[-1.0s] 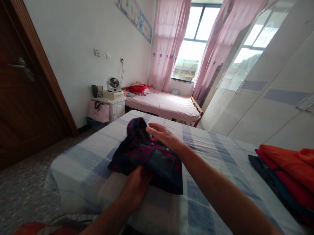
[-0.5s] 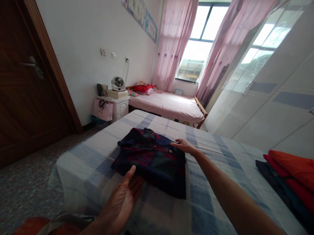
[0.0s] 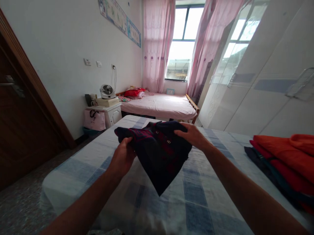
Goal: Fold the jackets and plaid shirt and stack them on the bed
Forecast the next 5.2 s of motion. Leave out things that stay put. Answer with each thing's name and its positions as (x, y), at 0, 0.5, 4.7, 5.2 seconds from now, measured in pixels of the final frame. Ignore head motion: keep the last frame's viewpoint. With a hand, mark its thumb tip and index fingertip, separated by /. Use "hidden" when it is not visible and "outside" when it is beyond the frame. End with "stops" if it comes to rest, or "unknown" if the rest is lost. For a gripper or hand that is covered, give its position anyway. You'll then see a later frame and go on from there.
dark plaid shirt: (158, 150) (179, 174) outside outside
left hand: (132, 138)/(136, 134) (158, 153)/(156, 152) unknown
right hand: (175, 131)/(173, 129) (210, 172)/(206, 170) outside outside

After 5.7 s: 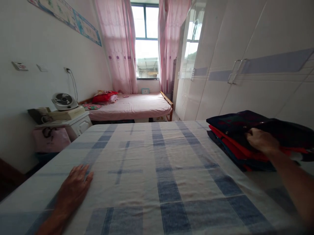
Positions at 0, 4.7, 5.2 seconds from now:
dark plaid shirt: (253, 129) (42, 209) (42, 209)
right hand: (245, 135)/(246, 137) (196, 146)/(194, 149) (194, 148)/(192, 149)

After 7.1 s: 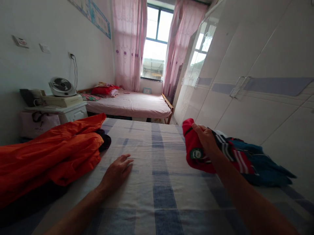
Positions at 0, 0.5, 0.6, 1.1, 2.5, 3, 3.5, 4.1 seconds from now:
red, white and navy jacket: hidden (147, 166) (148, 168) (150, 159) (25, 152) (95, 129) stops
teal varsity jacket: (262, 166) (262, 166) (262, 166) (262, 166) (262, 166) (262, 166) (250, 158) (247, 159)
left hand: (130, 164)/(134, 160) (134, 165)/(134, 155) (138, 165)/(138, 156) (138, 140)/(138, 142) (78, 143)/(78, 141) unknown

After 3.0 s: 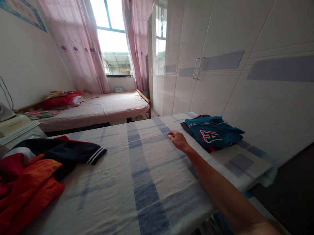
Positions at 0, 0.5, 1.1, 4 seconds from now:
teal varsity jacket: (213, 131) (211, 130) (209, 132) (11, 171)
black jacket with red stripes: (199, 140) (199, 140) (199, 140) (212, 131)
right hand: (170, 135)/(169, 135) (208, 129)/(212, 128) (206, 127)/(209, 124) (200, 125)/(202, 122)

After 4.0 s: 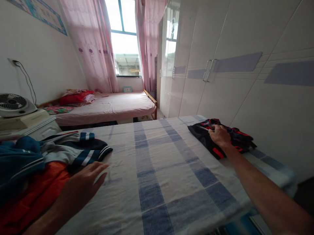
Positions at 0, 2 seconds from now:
black jacket with red stripes: (222, 137) (140, 163)
left hand: (105, 174)/(108, 168) outside/(12, 156)
right hand: (209, 130)/(211, 126) (176, 119)/(175, 120)

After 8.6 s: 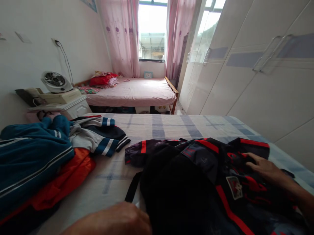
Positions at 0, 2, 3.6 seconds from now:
black jacket with red stripes: (206, 183) (188, 179) (199, 173)
left hand: (148, 229)/outside (128, 151)/(127, 150) (149, 155)/(149, 154)
right hand: (244, 161)/(239, 156) (233, 144)/(227, 146) (218, 139)/(216, 136)

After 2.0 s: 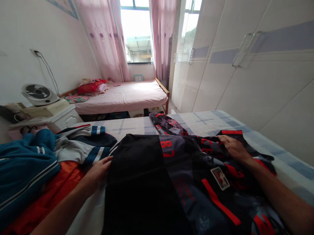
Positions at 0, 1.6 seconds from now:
black jacket with red stripes: (182, 176) (193, 169)
left hand: (119, 157)/(119, 156) (142, 158)/(142, 157)
right hand: (221, 137)/(216, 140) (208, 134)/(206, 131)

